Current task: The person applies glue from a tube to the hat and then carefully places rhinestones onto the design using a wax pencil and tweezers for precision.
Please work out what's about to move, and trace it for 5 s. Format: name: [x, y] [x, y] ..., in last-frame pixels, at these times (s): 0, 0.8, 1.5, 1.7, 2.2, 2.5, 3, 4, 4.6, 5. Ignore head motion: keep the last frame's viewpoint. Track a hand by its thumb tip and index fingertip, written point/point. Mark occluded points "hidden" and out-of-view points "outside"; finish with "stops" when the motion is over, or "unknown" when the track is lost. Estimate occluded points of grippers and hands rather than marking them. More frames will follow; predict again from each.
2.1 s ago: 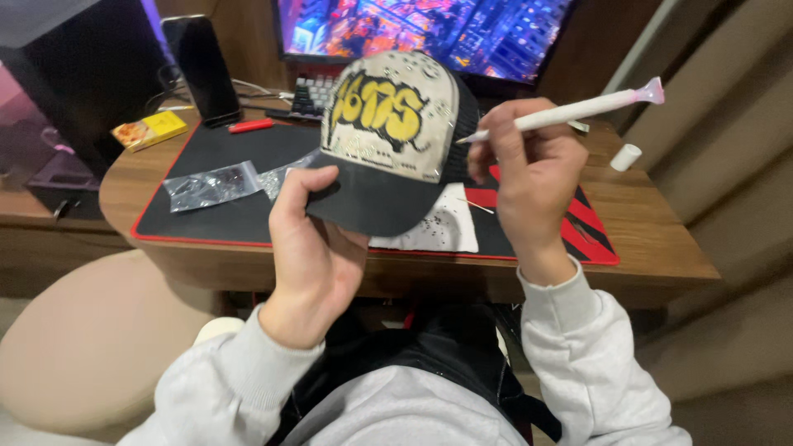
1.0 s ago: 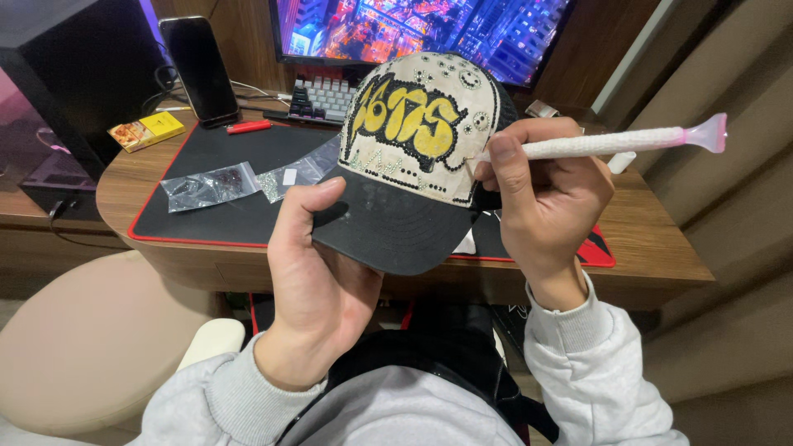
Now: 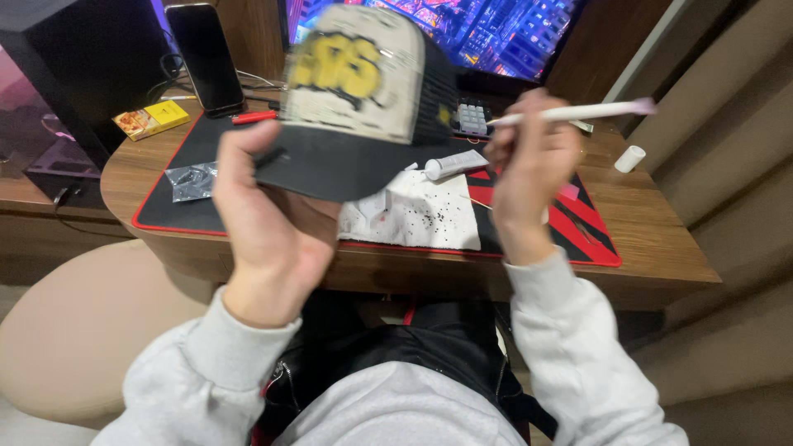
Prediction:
black and cream cap with yellow lettering: [356, 102] [302, 88] [315, 90] [316, 92] [383, 128] [421, 157] [428, 161] [428, 160] [361, 106] [285, 90]
white wax pencil with pink end: [572, 113] [395, 148] [393, 149] [416, 145] [601, 106] [626, 145] [651, 158] [650, 159] [630, 119] [415, 150]
left hand: [272, 126]/[295, 119] [206, 105]/[242, 89] [221, 106]/[253, 92] [230, 111]/[259, 97] [311, 142]/[319, 153] [342, 174]/[369, 164] [344, 180]/[370, 172] [342, 178]/[366, 171] [270, 125]/[284, 128] [178, 95]/[199, 86]
right hand: [533, 96]/[520, 118] [367, 162]/[374, 176] [372, 168]/[375, 179] [387, 153]/[390, 160] [536, 95]/[528, 117] [522, 129]/[525, 141] [533, 135]/[534, 150] [534, 136]/[536, 149] [579, 97]/[573, 111] [384, 156]/[388, 167]

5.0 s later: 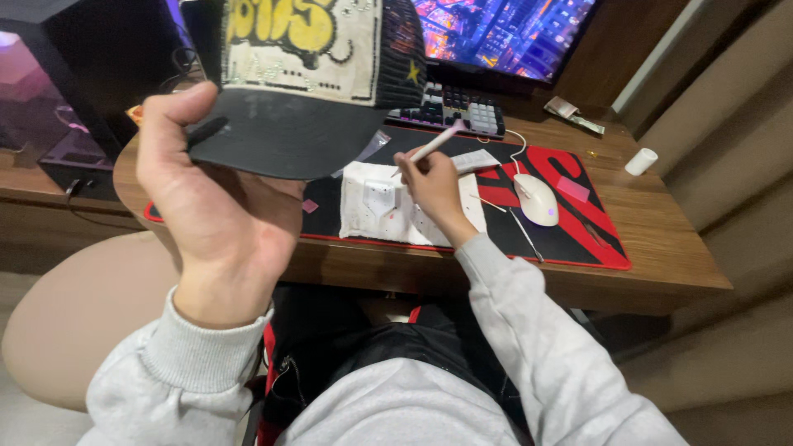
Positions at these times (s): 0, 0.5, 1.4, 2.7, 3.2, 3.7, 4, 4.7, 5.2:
black and cream cap with yellow lettering: [310, 84] [317, 91] [336, 93] [444, 162] [442, 163] [445, 160] [443, 144] [369, 91] [327, 73]
white wax pencil with pink end: [429, 147] [411, 149] [416, 150] [672, 151] [665, 150] [701, 143] [725, 145] [670, 122] [661, 117]
left hand: [204, 87]/[225, 79] [213, 88]/[237, 96] [239, 98]/[260, 102] [363, 178]/[394, 163] [365, 179]/[387, 168] [362, 174]/[389, 165] [362, 169]/[381, 162] [336, 143]/[343, 129] [318, 129]/[315, 111]
right hand: [397, 153]/[402, 164] [386, 161]/[392, 171] [390, 158]/[395, 174] [551, 135]/[551, 150] [547, 135]/[547, 150] [614, 126]/[605, 145] [649, 125]/[631, 147] [594, 109]/[585, 132] [580, 107]/[576, 131]

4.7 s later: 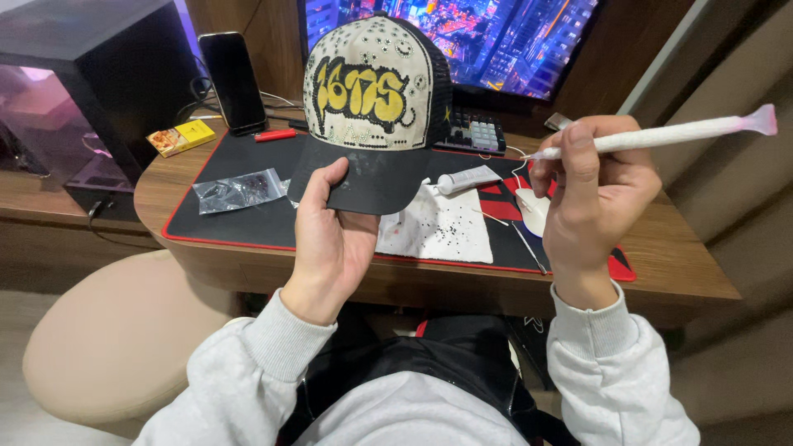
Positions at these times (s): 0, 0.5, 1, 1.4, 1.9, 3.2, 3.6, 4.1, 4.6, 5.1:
black and cream cap with yellow lettering: [372, 114] [334, 99] [336, 97] [339, 98] [337, 99] [376, 122] [375, 121] [382, 120] stops
white wax pencil with pink end: [650, 138] [642, 134] [634, 133] [633, 133] [627, 130] [580, 137] [574, 138] [601, 147] [596, 151] [592, 151]
left hand: [342, 163]/[348, 150] [325, 150]/[323, 133] [328, 152]/[315, 128] [331, 153]/[315, 130] [328, 150]/[326, 132] [320, 148]/[330, 144] [323, 147]/[333, 140] [322, 150]/[334, 143] [335, 160]/[341, 145] [336, 165]/[342, 149]
right hand: [579, 127]/[573, 148] [567, 125]/[565, 148] [560, 128]/[555, 147] [556, 129]/[551, 148] [549, 130]/[546, 147] [498, 143]/[495, 156] [498, 144]/[495, 152] [527, 127]/[525, 131] [522, 128]/[522, 131] [518, 130]/[518, 131]

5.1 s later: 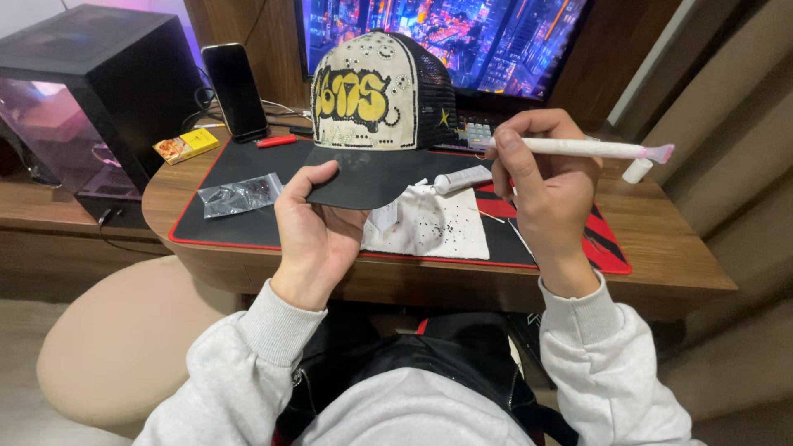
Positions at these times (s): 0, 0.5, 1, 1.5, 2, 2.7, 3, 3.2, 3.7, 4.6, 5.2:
black and cream cap with yellow lettering: [378, 119] [381, 120] [381, 120] [379, 121] [315, 104] [288, 110] [303, 110] [315, 106] [315, 112] [336, 113] [385, 125]
white wax pencil with pink end: [577, 147] [575, 149] [569, 149] [562, 146] [494, 153] [419, 233] stops
B-7000 glue tube: [463, 180] [463, 180] [463, 180] [463, 180] [463, 180] [463, 180] [463, 180] [430, 179] [437, 179] [460, 134] [619, 148]
left hand: [334, 168]/[340, 152] [334, 165]/[341, 149] [334, 164]/[341, 150] [332, 165]/[339, 150] [280, 139]/[282, 118] [248, 127]/[244, 127] [267, 133]/[268, 123] [280, 140]/[278, 132] [280, 144]/[276, 137] [297, 148]/[300, 138] [335, 169]/[336, 159]
right hand: [504, 130]/[505, 131] [501, 134]/[502, 133] [500, 134]/[500, 134] [499, 129]/[499, 131] [453, 152]/[458, 151] [450, 193]/[431, 176] [469, 186]/[440, 167] [465, 187]/[438, 181] [462, 178]/[445, 176] [496, 119]/[544, 56] [572, 129]/[654, 43]

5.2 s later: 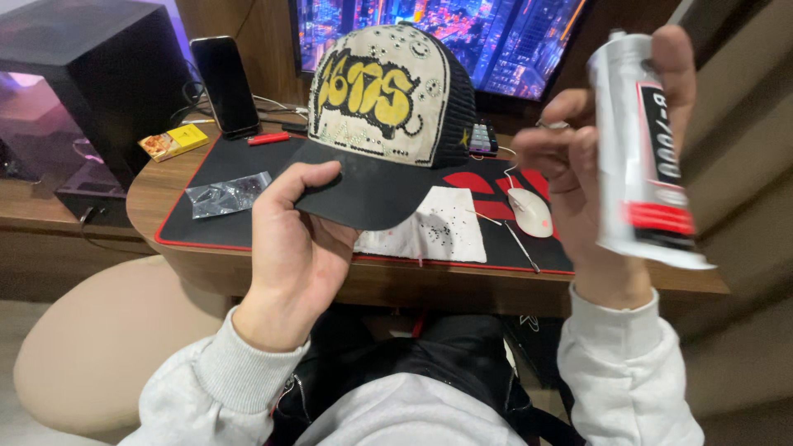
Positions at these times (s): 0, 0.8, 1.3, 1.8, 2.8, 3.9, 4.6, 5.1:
black and cream cap with yellow lettering: [387, 124] [439, 155] [445, 161] [443, 160] [443, 161] [446, 162] stops
B-7000 glue tube: [642, 151] [687, 218] [687, 222] [687, 220] [687, 218] [696, 219] stops
left hand: [333, 168]/[334, 158] [373, 212]/[384, 189] [380, 220]/[391, 203] [378, 224]/[394, 198] [380, 225]/[393, 204] stops
right hand: [584, 130]/[667, 43] [570, 186]/[584, 161] [571, 186]/[587, 171] [567, 186]/[585, 174] [567, 182]/[583, 172] [576, 185]/[592, 174] [583, 178]/[602, 180] [589, 175]/[605, 178]

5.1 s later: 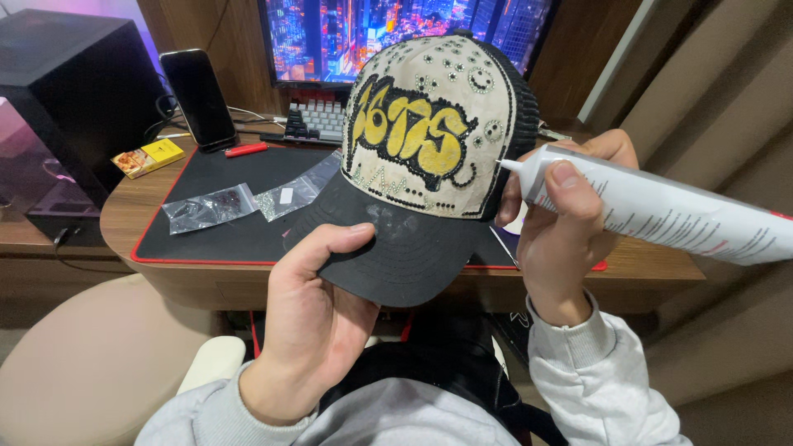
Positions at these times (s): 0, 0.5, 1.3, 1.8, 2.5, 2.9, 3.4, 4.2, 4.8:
right hand: [557, 172]/[574, 173] [555, 168]/[574, 169] [555, 172]/[575, 171] [547, 179]/[570, 177] [538, 179]/[562, 177] [533, 179]/[555, 176] [549, 178]/[571, 175] [552, 168]/[578, 171] [538, 181]/[562, 180]

